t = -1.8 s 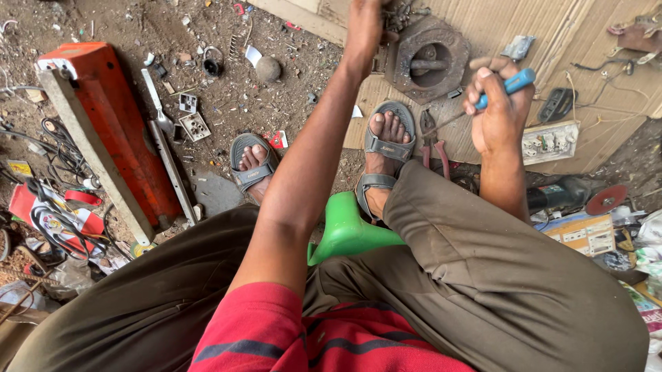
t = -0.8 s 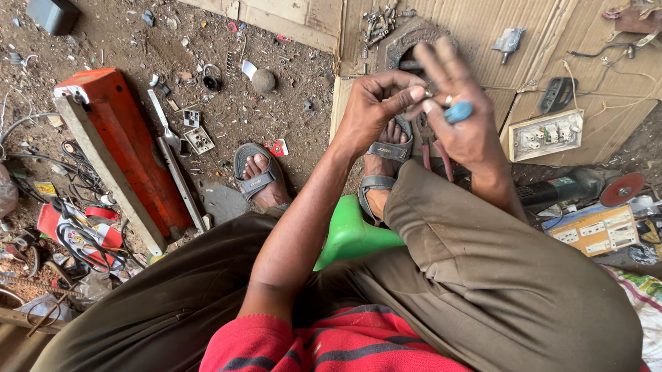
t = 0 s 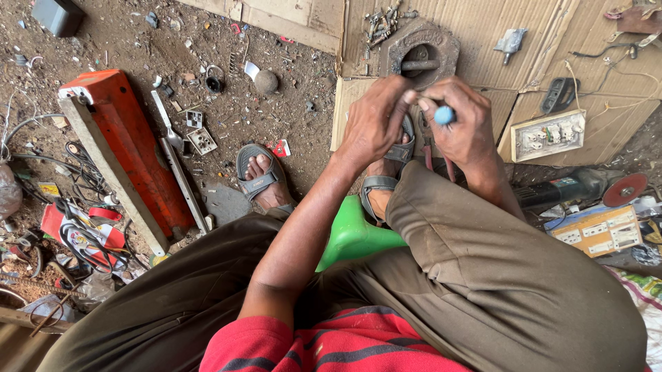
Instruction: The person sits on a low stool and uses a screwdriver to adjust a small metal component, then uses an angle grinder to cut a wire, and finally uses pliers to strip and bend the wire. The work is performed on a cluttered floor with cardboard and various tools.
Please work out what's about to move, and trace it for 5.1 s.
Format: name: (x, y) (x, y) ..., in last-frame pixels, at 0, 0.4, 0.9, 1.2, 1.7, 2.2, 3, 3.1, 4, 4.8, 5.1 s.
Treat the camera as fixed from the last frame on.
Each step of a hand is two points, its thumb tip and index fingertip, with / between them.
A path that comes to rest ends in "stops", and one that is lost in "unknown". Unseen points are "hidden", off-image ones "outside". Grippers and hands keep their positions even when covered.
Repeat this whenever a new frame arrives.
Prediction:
blue-handled screwdriver: (442, 117) (515, 80) (551, 141) (479, 272) (402, 305) (402, 310) (401, 306) (402, 308) (405, 306) (402, 299) (401, 300)
small brass terminal piece: (416, 96) (379, 83) (338, 191) (289, 317) (252, 331) (261, 324) (262, 316) (266, 319) hidden hidden hidden
left hand: (412, 96)/(405, 91) (371, 72)/(370, 97) (341, 117)/(362, 152) (254, 318)/(293, 310) (224, 333)/(265, 331) (235, 326)/(273, 320) (234, 316)/(272, 316) (239, 319)/(275, 315) (246, 338)/(268, 323) (264, 320)/(270, 316) (260, 322)/(273, 316)
right hand: (419, 101)/(428, 98) (541, 94)/(539, 85) (555, 170)/(552, 139) (489, 290)/(465, 253) (431, 324)/(409, 301) (427, 327)/(401, 307) (427, 322)/(401, 305) (427, 325)/(401, 307) (435, 325)/(410, 304) (436, 319)/(409, 299) (432, 316)/(400, 304)

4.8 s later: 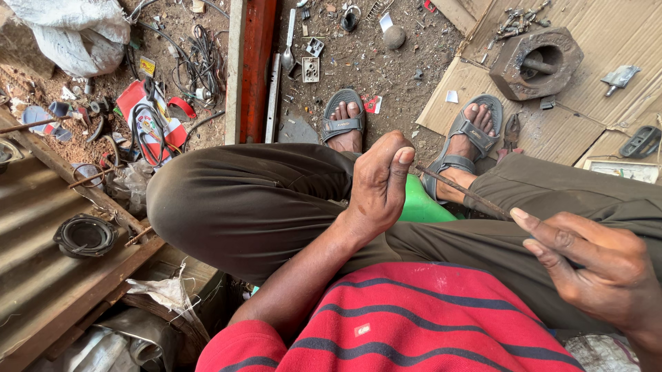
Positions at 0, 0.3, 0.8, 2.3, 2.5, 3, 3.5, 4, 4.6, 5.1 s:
blue-handled screwdriver: (507, 215) (504, 216) (505, 216) (516, 214) (515, 215) (518, 223) stops
left hand: (410, 148)/(401, 160) (404, 149)/(399, 164) (399, 150)/(399, 166) (408, 155)/(411, 170) (406, 154)/(409, 167) stops
right hand: (531, 245)/(522, 210) (523, 247)/(510, 211) (530, 239)/(520, 209) (536, 226)/(525, 200) (530, 233)/(535, 195) (528, 240)/(533, 213) (530, 239)/(537, 218) (529, 241)/(533, 216) (535, 238)/(541, 216) (528, 244)/(547, 218)

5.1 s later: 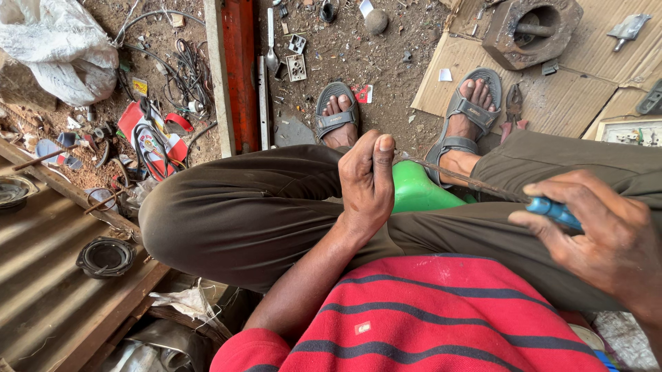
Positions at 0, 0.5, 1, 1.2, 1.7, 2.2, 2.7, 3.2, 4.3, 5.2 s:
blue-handled screwdriver: (512, 197) (514, 195) (517, 189) (518, 189) (512, 193) (528, 191) (494, 205) (503, 208) (510, 206) hidden
left hand: (388, 137)/(386, 156) (392, 138)/(387, 159) (404, 144)/(399, 162) (407, 147)/(402, 164) (411, 150)/(411, 163) (412, 151)/(415, 167) (459, 185)/(462, 194) (465, 184)/(460, 207) (471, 200)/(463, 220) (430, 116)/(427, 107)
right hand: (523, 221)/(538, 192) (525, 210)/(533, 186) (528, 198)/(530, 184) (535, 198)/(537, 185) (525, 203)/(523, 192) (536, 196)/(545, 188) (484, 206)/(490, 193) (487, 213)/(490, 194) (484, 213)/(493, 199) (384, 91)/(396, 77)

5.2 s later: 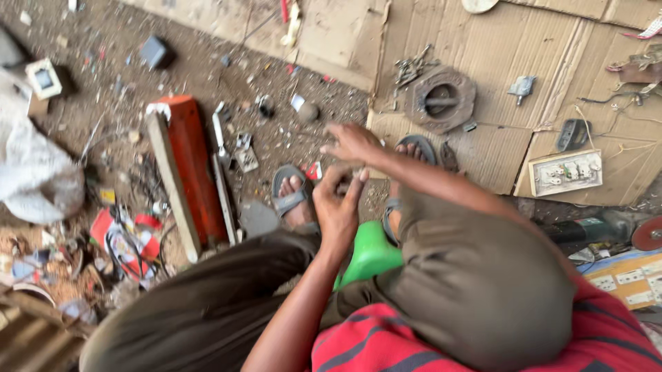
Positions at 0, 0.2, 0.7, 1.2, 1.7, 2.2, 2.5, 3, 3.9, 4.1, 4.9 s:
small rusty transformer: (639, 69) (639, 69) (639, 69) (639, 69) outside outside outside outside outside outside hidden
small switch part with attached wires: (624, 95) (624, 95) (624, 95) (624, 95) (624, 95) (624, 95) (624, 95) (624, 95) (651, 72) (629, 54) (478, 99)
left hand: (363, 176)/(360, 169) (410, 97)/(406, 88) (430, 65)/(427, 46) (421, 87)/(416, 76) (414, 91)/(413, 81) (417, 93)/(414, 84) (413, 93)/(413, 82) (414, 94)/(416, 83) (429, 95)/(427, 82) (468, 88)/(468, 75) (482, 165)/(537, 144)
right hand: (329, 151)/(337, 136) (364, 155)/(367, 144) (496, 160)/(498, 151) (612, 92)/(618, 87) outside (660, 81)/outside outside outside outside (661, 70)/outside (603, 188)/(636, 132)

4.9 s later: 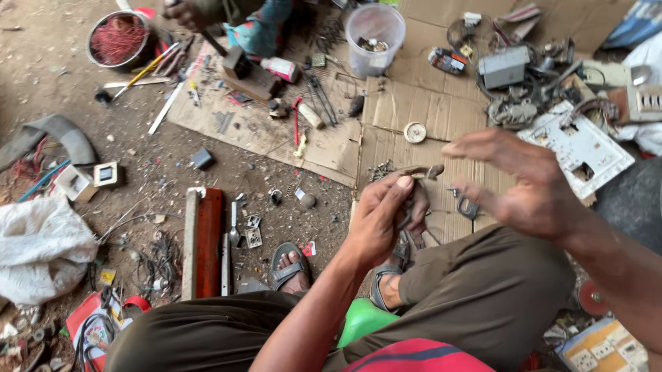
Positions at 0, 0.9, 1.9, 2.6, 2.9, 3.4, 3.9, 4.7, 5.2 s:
small switch part with attached wires: (419, 178) (324, 194) (294, 168) (303, 171) (313, 174) (322, 173) (325, 174) (327, 166) (332, 168)
left hand: (406, 179)/(433, 174) (388, 203)/(405, 211) (396, 215)/(384, 191) (389, 222)/(387, 188) (383, 212)/(399, 200) (382, 206)/(394, 202) (385, 212)/(397, 185) (391, 210)/(372, 180) (399, 221)/(380, 183)
right hand: (459, 187)/(458, 156) (400, 208)/(394, 191) (410, 216)/(414, 184) (410, 223)/(405, 208) (409, 221)/(403, 211) (412, 217)/(407, 208) (426, 199)/(421, 192) (413, 223)/(412, 200) (410, 227)/(403, 210)

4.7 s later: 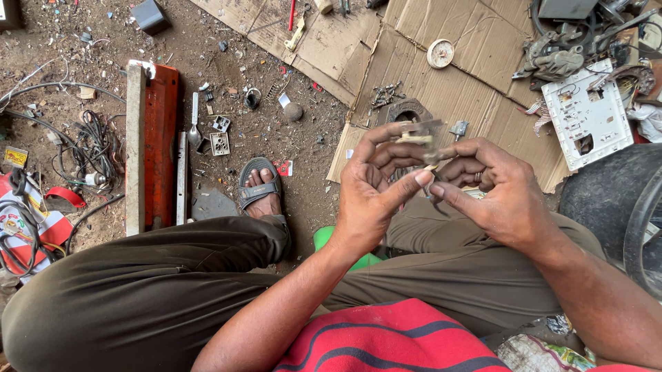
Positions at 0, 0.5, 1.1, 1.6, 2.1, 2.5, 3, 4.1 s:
small switch part with attached wires: (426, 148) (437, 156) (434, 150) (423, 142) (359, 119) (339, 103) (353, 127) (383, 146)
left hand: (427, 176)/(405, 126) (431, 191)/(418, 134) (426, 181)/(414, 126) (414, 167)/(405, 120) (375, 144)/(336, 106) (321, 121)/(313, 71) (336, 120)/(341, 86) (395, 160)/(390, 138)
right hand: (440, 190)/(444, 158) (434, 194)/(428, 169) (434, 194)/(438, 178) (435, 194)/(437, 165) (383, 238)/(385, 219) (437, 175)/(431, 170) (492, 170)/(484, 157) (510, 148)/(503, 151)

